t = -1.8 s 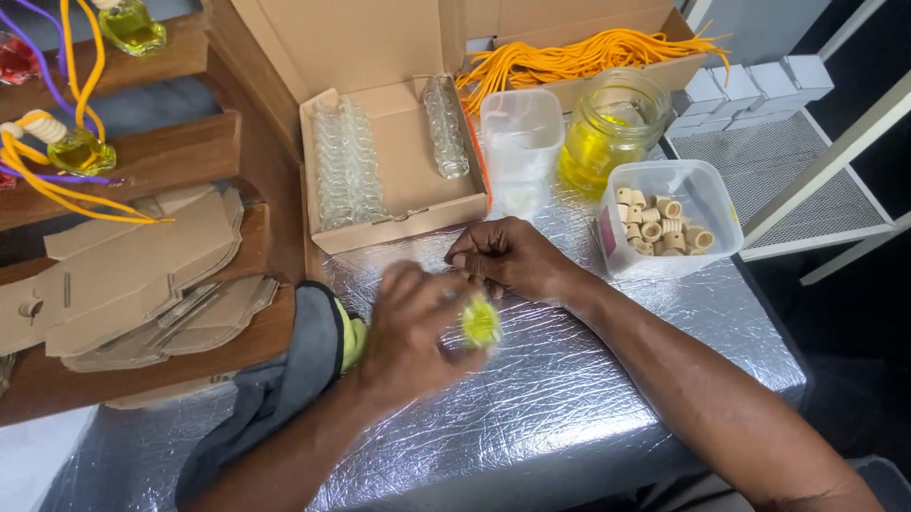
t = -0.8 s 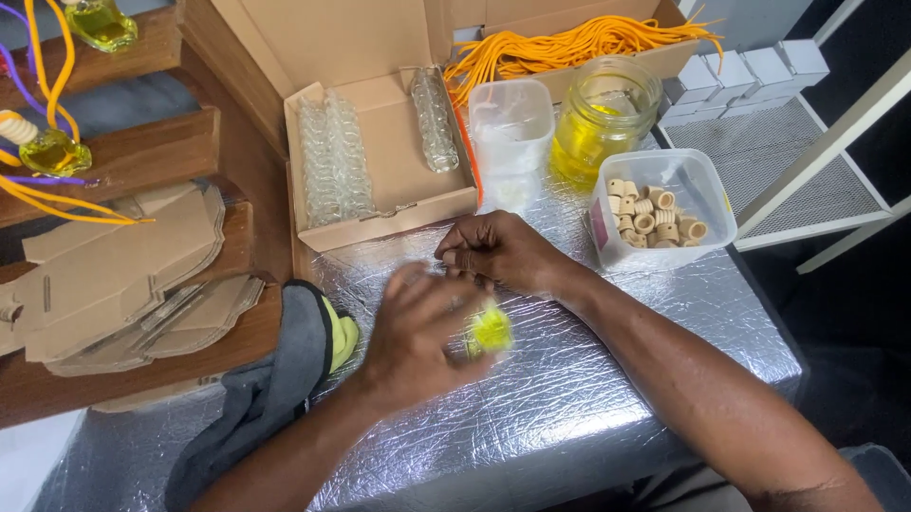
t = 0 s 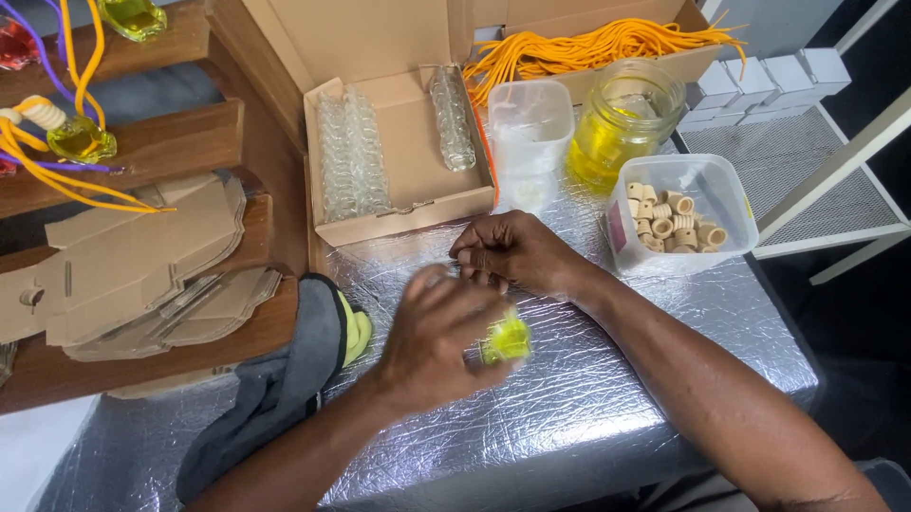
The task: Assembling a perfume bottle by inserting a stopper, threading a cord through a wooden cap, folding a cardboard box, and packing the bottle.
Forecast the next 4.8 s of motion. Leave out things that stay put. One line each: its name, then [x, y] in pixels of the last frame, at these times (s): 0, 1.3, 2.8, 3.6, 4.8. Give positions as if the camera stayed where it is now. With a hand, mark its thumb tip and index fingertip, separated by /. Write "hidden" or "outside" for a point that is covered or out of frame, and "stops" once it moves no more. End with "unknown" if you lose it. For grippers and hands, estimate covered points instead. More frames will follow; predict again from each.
small glass bottle of yellow perfume: [507, 338] [474, 298] [460, 259] [461, 259] [441, 256]
left hand: [511, 356]/[516, 309] [477, 316]/[469, 268] [451, 285]/[445, 243] [453, 281]/[453, 243] [501, 326]/[503, 287]
right hand: [462, 260]/[456, 259] [462, 256]/[455, 257] [470, 267]/[446, 242] [577, 177]/[557, 162] [526, 313]/[508, 283]

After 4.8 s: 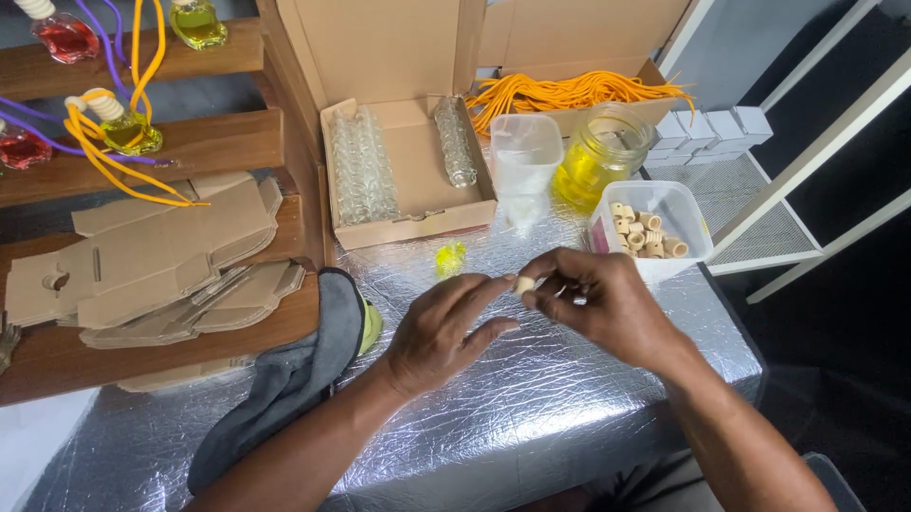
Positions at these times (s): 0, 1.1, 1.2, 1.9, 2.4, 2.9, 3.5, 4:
ribbed wooden cap: [525, 286] hidden hidden [508, 317] [493, 300] stops
orange cord: hidden hidden hidden hidden [555, 326] [512, 297] [510, 302] [477, 320]
left hand: [508, 318]/[512, 282] [507, 340]/[527, 314] [506, 339]/[527, 313] [506, 334]/[513, 313] [489, 308]/[504, 287] [486, 306]/[507, 287] [489, 311]/[501, 291] [490, 305]/[496, 285]
right hand: [533, 304]/[517, 278] [490, 82]/[490, 83] [493, 83]/[490, 86] unknown

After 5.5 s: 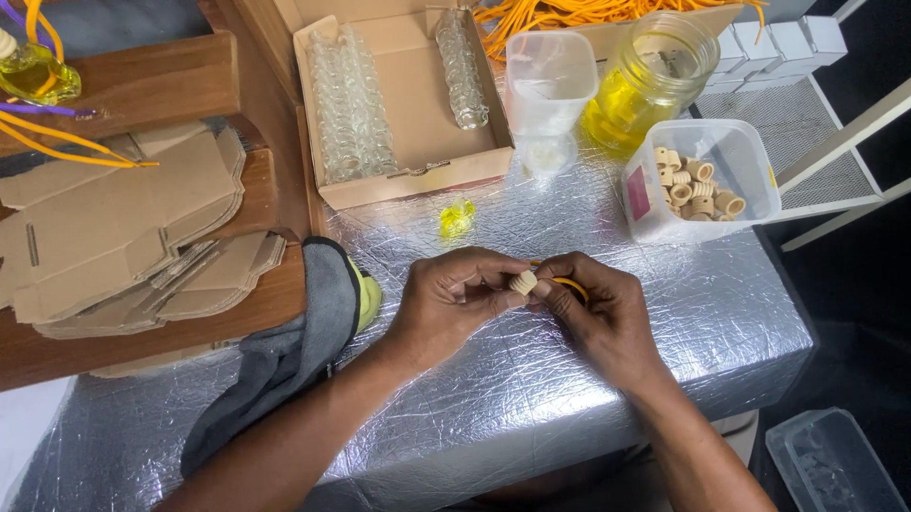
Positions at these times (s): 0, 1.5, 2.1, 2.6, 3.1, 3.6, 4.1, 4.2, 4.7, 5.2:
ribbed wooden cap: [524, 283] [515, 286] [519, 283] [521, 283] [523, 281] [524, 282] [556, 270] [573, 265] [723, 252] [598, 275]
orange cord: [568, 283] [563, 297] [559, 294] [571, 294] [559, 291] [550, 284] [529, 271] [538, 267] [659, 257] [621, 271]
left hand: [525, 298]/[535, 268] [507, 276]/[524, 276] [512, 286]/[528, 274] [513, 292]/[526, 259] [514, 286]/[516, 282] [505, 290]/[511, 288] [494, 292]/[500, 293] [487, 288]/[494, 290] [486, 284]/[488, 288] [513, 291]/[503, 274]
right hand: [530, 277]/[521, 281] [530, 300]/[537, 300] [531, 288]/[531, 286] [531, 278]/[519, 278] [524, 283]/[521, 272] [522, 286]/[522, 265] [546, 277]/[548, 259] [561, 273]/[563, 255] [709, 256]/[711, 244] [605, 291]/[592, 256]

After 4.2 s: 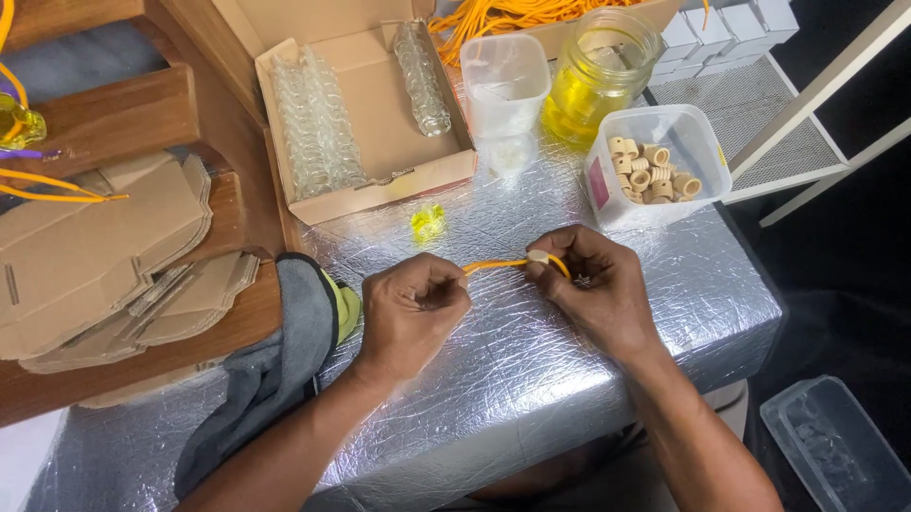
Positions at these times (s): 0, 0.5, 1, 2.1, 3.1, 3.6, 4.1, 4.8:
ribbed wooden cap: [538, 259] [675, 233] [557, 265] [486, 273] [422, 235] [444, 257] [434, 253] [440, 261]
orange cord: [505, 263] [617, 243] [578, 260] [504, 264] [500, 267] [479, 259] [489, 262] [473, 267]
left hand: [459, 288]/[464, 290] [458, 284]/[459, 289] [482, 289]/[472, 273] [483, 287]/[487, 269] [429, 242]/[422, 233] [454, 261]/[446, 255] [441, 252]/[434, 255] [453, 259]/[442, 270]
right hand: [527, 268]/[529, 250] [663, 238]/[664, 227] [565, 280]/[549, 248] [495, 290]/[484, 251] [543, 288]/[526, 307] [508, 297]/[502, 278] [516, 309]/[506, 309] [488, 315]/[489, 278]

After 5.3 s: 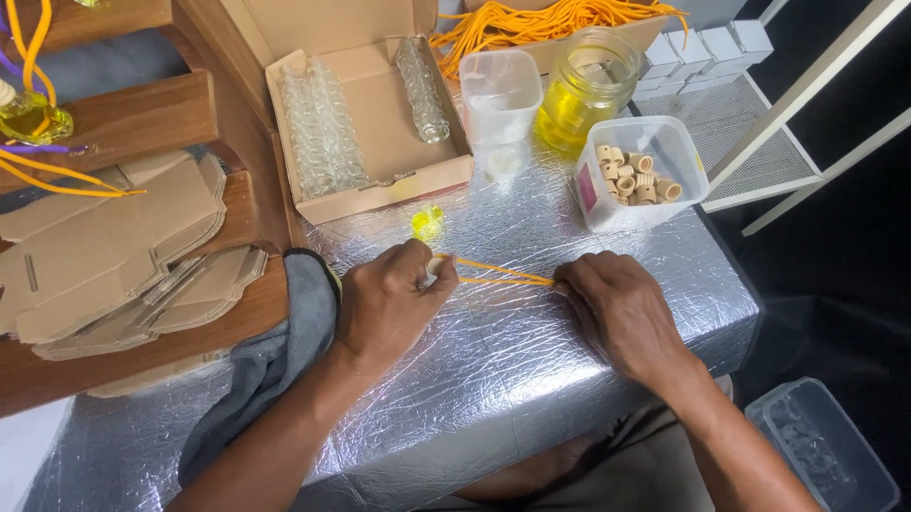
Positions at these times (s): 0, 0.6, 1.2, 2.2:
orange cord: [501, 274] [501, 308] [485, 288] [430, 379]
left hand: [446, 258]/[425, 274] [510, 322]/[515, 280] [482, 297]/[491, 273] [494, 304]/[506, 301]
right hand: [561, 286]/[553, 287] [521, 298]/[520, 309] [521, 285]/[514, 290] [519, 298]/[517, 308]

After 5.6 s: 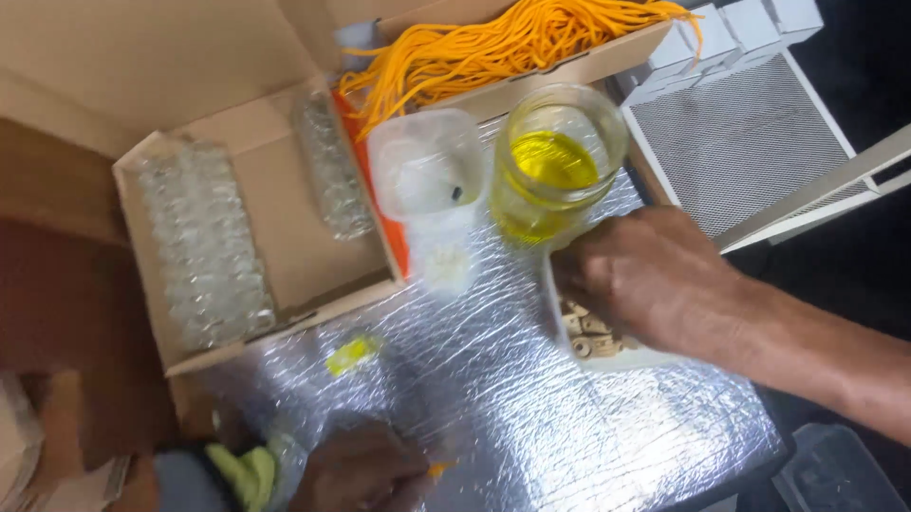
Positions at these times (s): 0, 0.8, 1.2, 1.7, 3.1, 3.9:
orange cord: [436, 469] outside outside outside outside outside
small wooden bead: hidden [438, 390] [447, 384] [447, 387] [424, 408] [418, 417]
left hand: [430, 473]/[421, 476] [401, 466]/[415, 462] [397, 467]/[413, 470] [396, 469]/[410, 468] [403, 471]/[414, 474] [397, 456]/[401, 445]
right hand: [565, 294]/[570, 288] [439, 394]/[436, 389] [446, 389]/[444, 378] [445, 392]/[444, 377] [420, 414]/[417, 392] [418, 431]/[413, 409]

